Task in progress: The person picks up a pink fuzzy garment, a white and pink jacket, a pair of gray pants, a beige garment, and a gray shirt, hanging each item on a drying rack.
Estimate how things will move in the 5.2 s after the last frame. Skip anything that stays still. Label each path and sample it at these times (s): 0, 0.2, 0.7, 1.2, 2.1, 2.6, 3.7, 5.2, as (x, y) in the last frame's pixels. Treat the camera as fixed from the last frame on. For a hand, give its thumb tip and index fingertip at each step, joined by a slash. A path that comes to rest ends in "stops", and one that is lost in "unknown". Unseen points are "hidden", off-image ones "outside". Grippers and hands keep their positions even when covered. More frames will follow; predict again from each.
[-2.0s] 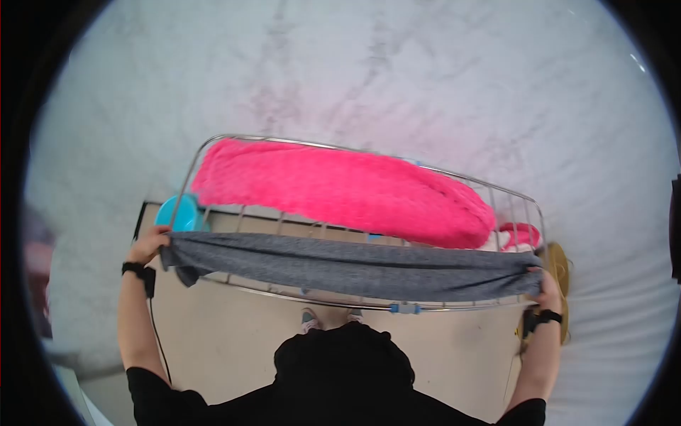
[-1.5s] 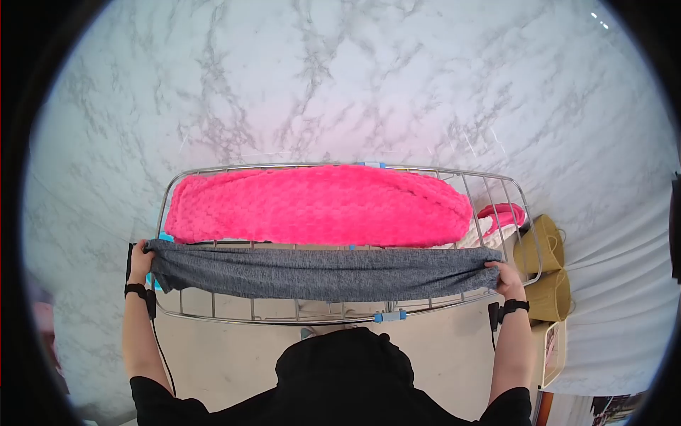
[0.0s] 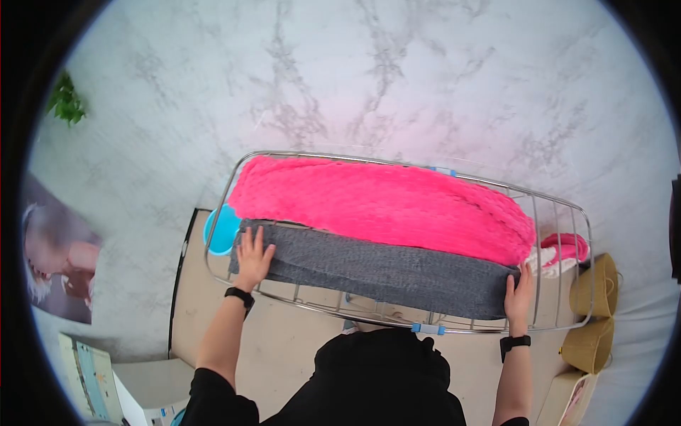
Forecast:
heather gray pants: (375, 272) (373, 271) (358, 268) (402, 273) stops
left hand: (269, 247)/(255, 227) (280, 261)/(264, 236) (289, 285)/(283, 257) (355, 356)/(367, 349) outside/(429, 425) outside unknown
right hand: (512, 278)/(524, 264) (505, 280)/(518, 264) (475, 283)/(497, 260) (453, 378)/(478, 372) outside outside unknown

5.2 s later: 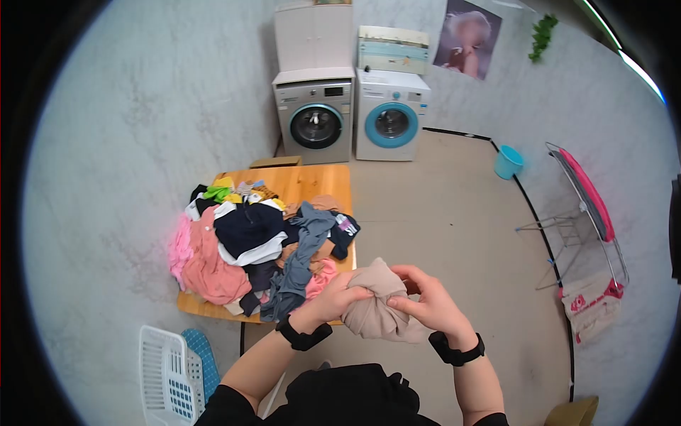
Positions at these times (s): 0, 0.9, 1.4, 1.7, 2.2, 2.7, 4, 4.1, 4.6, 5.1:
beige garment: (380, 304) (370, 317) (413, 361) (466, 417) outside outside outside outside (590, 418) (620, 393)
left hand: (371, 291)/(381, 277) (352, 277)/(362, 265) (372, 313)/(370, 303) (444, 419)/(456, 399) (488, 362)/(487, 370) (468, 412)/(458, 412) (547, 405)/(548, 407) (544, 418)/(550, 419) (537, 421)/(550, 403) (589, 397)/(585, 402)
right hand: (391, 302)/(388, 273) (443, 332)/(439, 329) (461, 371)/(453, 370) (506, 388)/(502, 383) (502, 411)/(508, 405) (476, 416)/(500, 392) outside outside (555, 421)/(559, 416) (594, 414)/(598, 411)

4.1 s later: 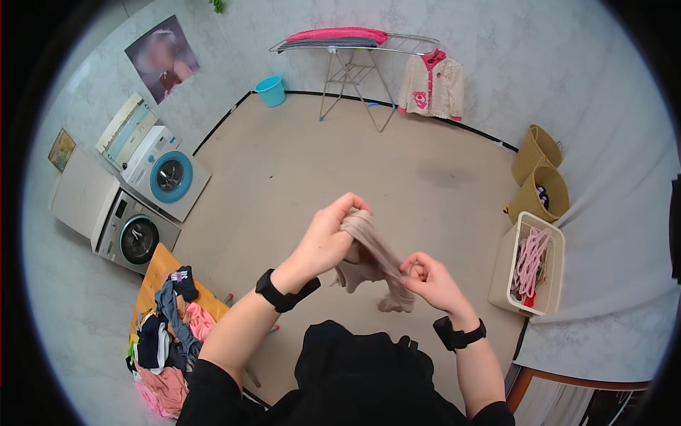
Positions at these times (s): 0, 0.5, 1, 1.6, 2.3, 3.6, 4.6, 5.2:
beige garment: (372, 261) (433, 199) (486, 134) (543, 137) (548, 183) (552, 195) (542, 192) (542, 192)
left hand: (351, 223)/(366, 215) (427, 214)/(426, 187) (482, 133)/(489, 140) (552, 128)/(554, 132) (549, 178)/(550, 183) (546, 187)/(547, 190) unknown
right hand: (403, 283)/(405, 270) (446, 192)/(442, 184) (507, 134)/(507, 128) (552, 153)/(548, 152) (552, 192)/(553, 198) (544, 185)/(543, 190) unknown

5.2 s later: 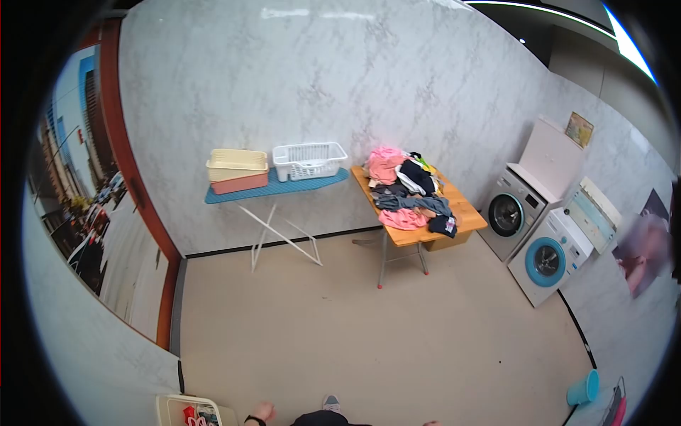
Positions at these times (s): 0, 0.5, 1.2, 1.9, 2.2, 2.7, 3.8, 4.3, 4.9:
blue-gray shirt: (412, 203) (412, 203) (410, 200) (461, 148) (434, 182) (381, 276) outside outside outside
left hand: (275, 393)/(278, 396) (327, 304)/(329, 307) (362, 205)/(362, 205) (401, 209)/(411, 201) (419, 182)/(424, 175) (382, 284)/(390, 293) outside outside outside
right hand: (422, 416)/(421, 416) (414, 359)/(414, 362) (397, 208)/(405, 207) (460, 134)/(464, 133) (448, 183)/(450, 182) (386, 299)/(390, 302) outside outside outside

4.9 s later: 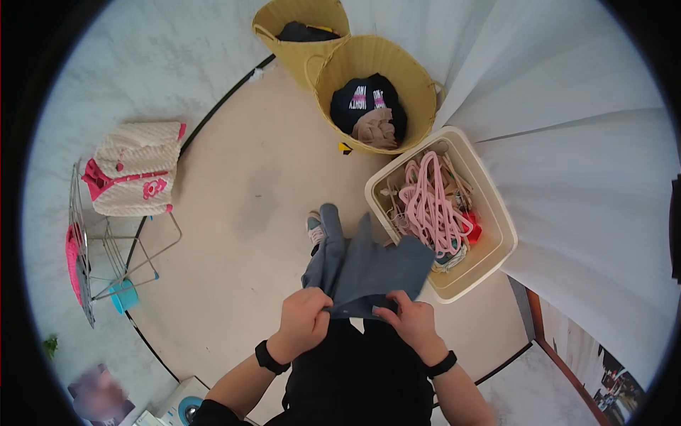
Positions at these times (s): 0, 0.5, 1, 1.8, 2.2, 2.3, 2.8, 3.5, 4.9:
blue-gray shirt: (362, 272) (345, 256) (359, 261) (339, 236) (335, 232) (333, 233) (321, 223) (331, 217) (304, 223)
pink hanger: hidden hidden hidden (423, 199) (399, 194) (394, 187) (330, 290) (328, 278) (328, 242)
left hand: (319, 309)/(324, 307) (311, 291)/(316, 288) (309, 286)/(316, 282) (333, 274)/(329, 278) (314, 251)/(314, 256) (310, 249)/(310, 256) (300, 241)/(303, 246) (287, 241)/(292, 252) (250, 217)/(252, 226)
right hand: (372, 317)/(387, 305) (395, 267)/(392, 256) (418, 286)/(411, 274) (399, 227)/(407, 226) (412, 229)/(407, 227) (406, 231)/(399, 230) (368, 283)/(365, 276) (376, 261)/(366, 251) (370, 247)/(370, 242)

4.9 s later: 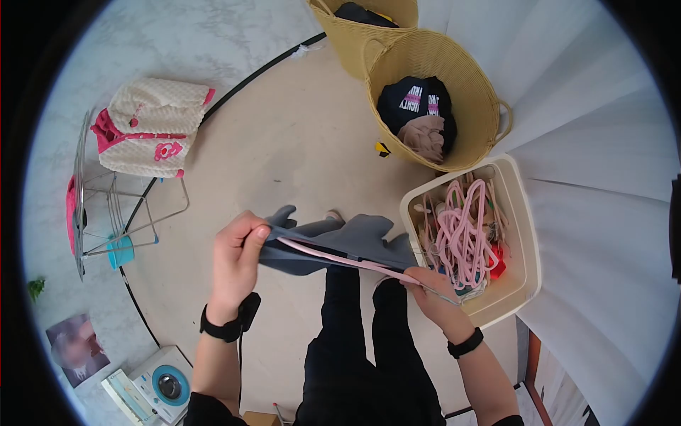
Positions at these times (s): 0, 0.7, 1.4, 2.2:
blue-gray shirt: (335, 243) (386, 250) (373, 267) (327, 278)
pink hanger: (356, 264) (386, 279) (356, 307) (290, 318)
left hand: (267, 226)/(268, 237) (315, 248)/(313, 247) (347, 324)/(351, 315) (296, 334)/(279, 324)
right hand: (406, 282)/(407, 276) (421, 298)/(421, 292) (441, 315)/(445, 303) (439, 296)/(442, 290)

